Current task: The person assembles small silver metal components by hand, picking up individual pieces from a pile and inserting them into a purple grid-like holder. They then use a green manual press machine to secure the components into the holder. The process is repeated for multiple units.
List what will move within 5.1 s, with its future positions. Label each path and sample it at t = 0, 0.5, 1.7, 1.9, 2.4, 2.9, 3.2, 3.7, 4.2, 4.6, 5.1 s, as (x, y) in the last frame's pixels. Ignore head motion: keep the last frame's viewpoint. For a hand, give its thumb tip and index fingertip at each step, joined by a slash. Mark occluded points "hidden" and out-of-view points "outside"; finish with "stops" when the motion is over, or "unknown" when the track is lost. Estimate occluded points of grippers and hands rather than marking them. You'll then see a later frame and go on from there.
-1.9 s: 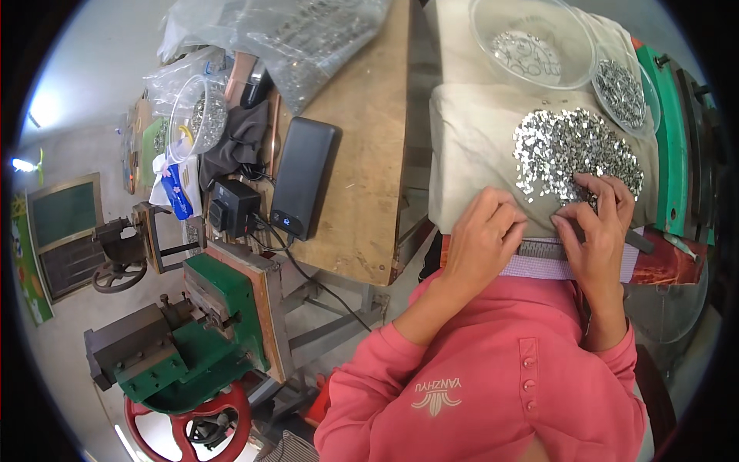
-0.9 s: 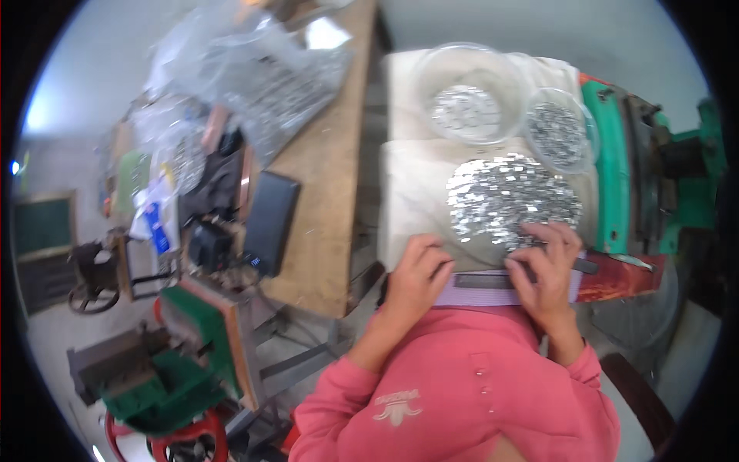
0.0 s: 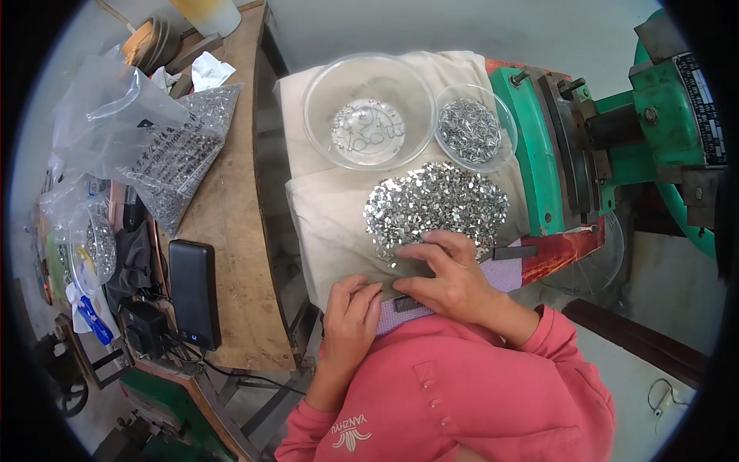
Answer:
left hand: (375, 297)/(376, 287) (377, 301)/(377, 290) (384, 305)/(380, 297) (388, 311)/(385, 302) (402, 315)/(392, 303) (401, 313)/(393, 304) (406, 311)/(400, 302) (404, 313)/(397, 300) (403, 311)/(400, 305) (410, 312)/(403, 301) (408, 309)/(407, 303)
right hand: (411, 291)/(404, 286) (412, 280)/(410, 275) (424, 284)/(424, 277) (401, 271)/(402, 264) (419, 293)/(423, 288) (402, 270)/(400, 265) (395, 271)/(396, 265) (427, 282)/(431, 279) (422, 272)/(420, 265) (404, 254)/(404, 253) (434, 300)/(436, 295)

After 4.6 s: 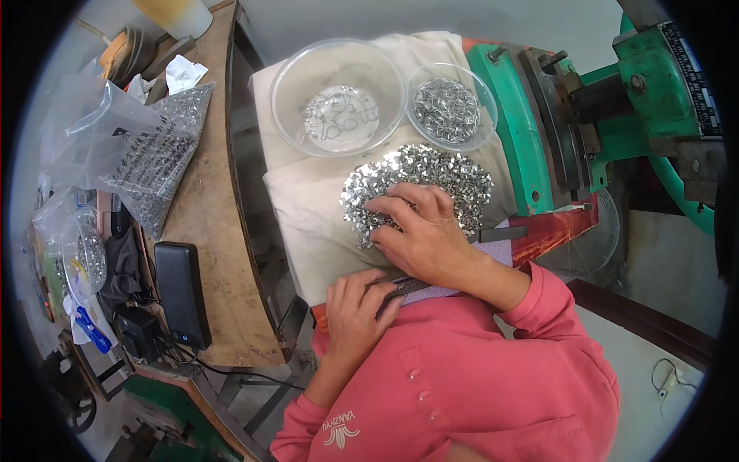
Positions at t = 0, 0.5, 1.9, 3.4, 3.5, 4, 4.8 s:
dark metal slotted jig bar: (404, 286) (406, 284) (427, 277) (405, 286) (405, 287) (412, 283) (395, 290)
left hand: (398, 300)/(389, 289) (396, 298)/(393, 291) (416, 286)/(410, 279) (398, 302)/(391, 286) (397, 302)/(390, 287) (406, 294)/(402, 281) (384, 302)/(375, 288)
right hand: (387, 241)/(386, 240) (421, 287)/(423, 282) (402, 247)/(402, 240) (411, 258)/(410, 250) (407, 256)/(408, 248) (403, 255)/(409, 247) (420, 279)/(421, 272)

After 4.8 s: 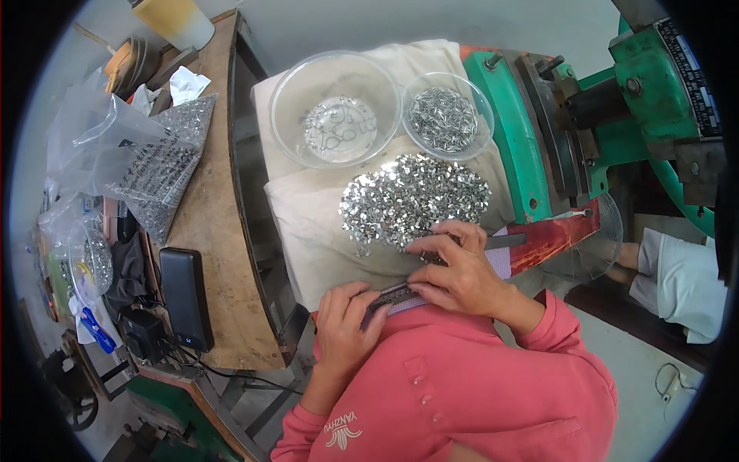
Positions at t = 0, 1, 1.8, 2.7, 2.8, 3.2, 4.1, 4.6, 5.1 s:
dark metal slotted jig bar: (394, 297) (411, 289) (413, 289) (411, 292) (410, 291) (405, 289) (407, 290) (405, 291) (391, 296)
left hand: (384, 308)/(374, 295) (404, 305)/(402, 286) (407, 301)/(405, 289) (398, 308)/(394, 290) (396, 307)/(392, 290) (392, 304)/(388, 287) (391, 304)/(387, 297) (394, 303)/(390, 296) (358, 284)/(356, 277)
right hand: (419, 287)/(419, 279) (429, 294)/(431, 287) (404, 260)/(407, 253) (424, 254)/(427, 251) (432, 242)/(435, 239) (413, 264)/(418, 258) (413, 267)/(420, 258) (426, 296)/(427, 290) (378, 255)/(374, 250)

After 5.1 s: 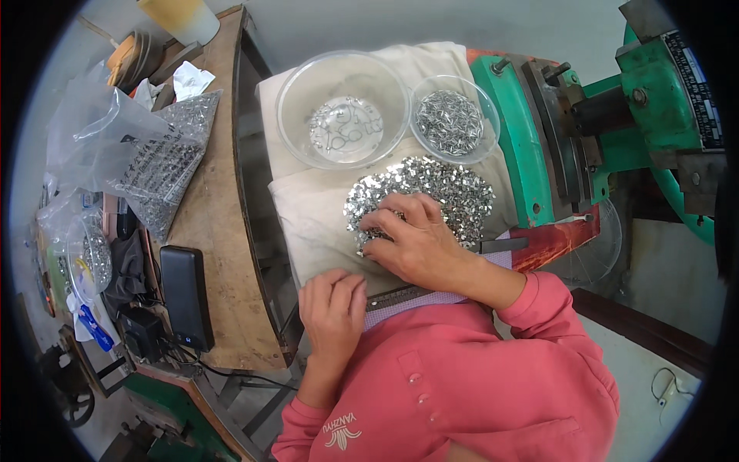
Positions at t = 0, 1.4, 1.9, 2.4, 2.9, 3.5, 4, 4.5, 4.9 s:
dark metal slotted jig bar: (393, 298) (395, 297) (398, 297) (423, 286) (417, 289) (416, 289) (420, 284) (393, 297) (403, 292)
left hand: (360, 285)/(358, 279) (363, 280)/(362, 275) (360, 286)/(359, 280) (417, 294)/(419, 290) (408, 300)/(405, 289) (411, 300)/(408, 290) (414, 297)/(412, 287) (380, 312)/(369, 295) (390, 308)/(391, 296)
right hand: (380, 257)/(376, 252) (428, 301)/(429, 298) (444, 284)/(448, 279) (447, 287)/(449, 282) (435, 294)/(439, 289) (443, 293)/(441, 287) (441, 298)/(434, 291) (435, 301)/(427, 293) (433, 296)/(429, 292)

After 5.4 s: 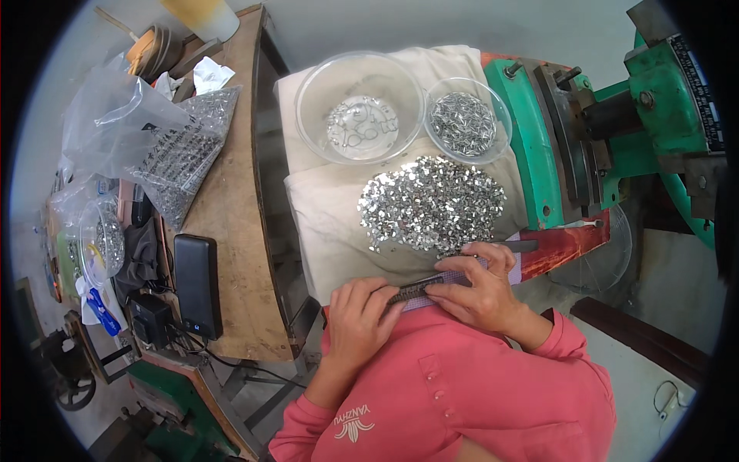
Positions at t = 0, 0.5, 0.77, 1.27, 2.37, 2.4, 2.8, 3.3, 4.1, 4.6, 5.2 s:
pinch of small silver metal pins: hidden hidden hidden hidden hidden hidden (446, 139) (467, 133) (489, 123) (487, 115) (482, 119)
left hand: (398, 305)/(393, 292) (383, 306)/(378, 299) (384, 308)/(379, 299) (378, 307)/(374, 293) outside outside outside (459, 207)/(468, 176) (487, 126)/(484, 118) (479, 117)/(472, 115) (473, 129)/(470, 118)
right hand: (439, 298)/(434, 292) (423, 302)/(414, 298) (428, 301)/(421, 294) (440, 298)/(436, 280) (459, 147)/(452, 138) (459, 147)/(452, 138) (463, 147)/(457, 141) (464, 135)/(461, 133) (492, 117)/(484, 119) (488, 118)/(476, 116) (485, 117)/(483, 124)

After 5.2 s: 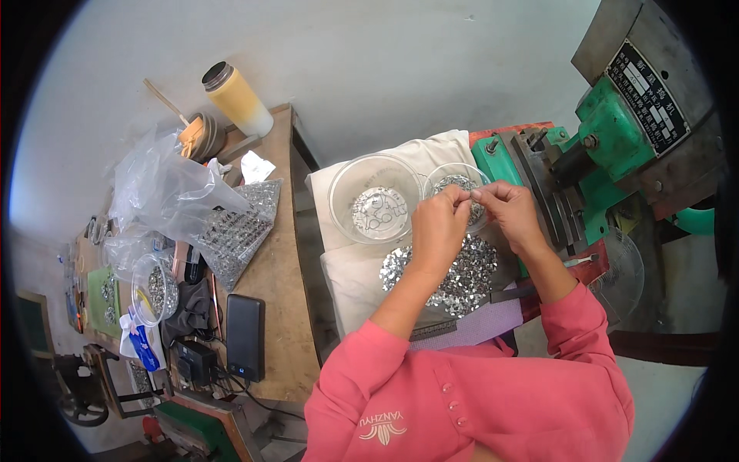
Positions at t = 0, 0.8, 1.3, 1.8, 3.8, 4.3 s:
dark metal slotted jig bar: (431, 330) (431, 330) (431, 330) (421, 334) stops
pinch of small silver metal pins: (471, 194) (412, 318) (410, 323) (416, 318) (417, 331) (416, 332)
left hand: (464, 204)/(462, 195) (380, 341)/(378, 330) (398, 347)/(392, 334) (404, 352)/(397, 337) stops
right hand: (473, 192)/(474, 198) (417, 320)/(420, 315) (416, 324)/(417, 319) (422, 319)/(422, 313) (419, 335)/(423, 327) (420, 335)/(426, 326)

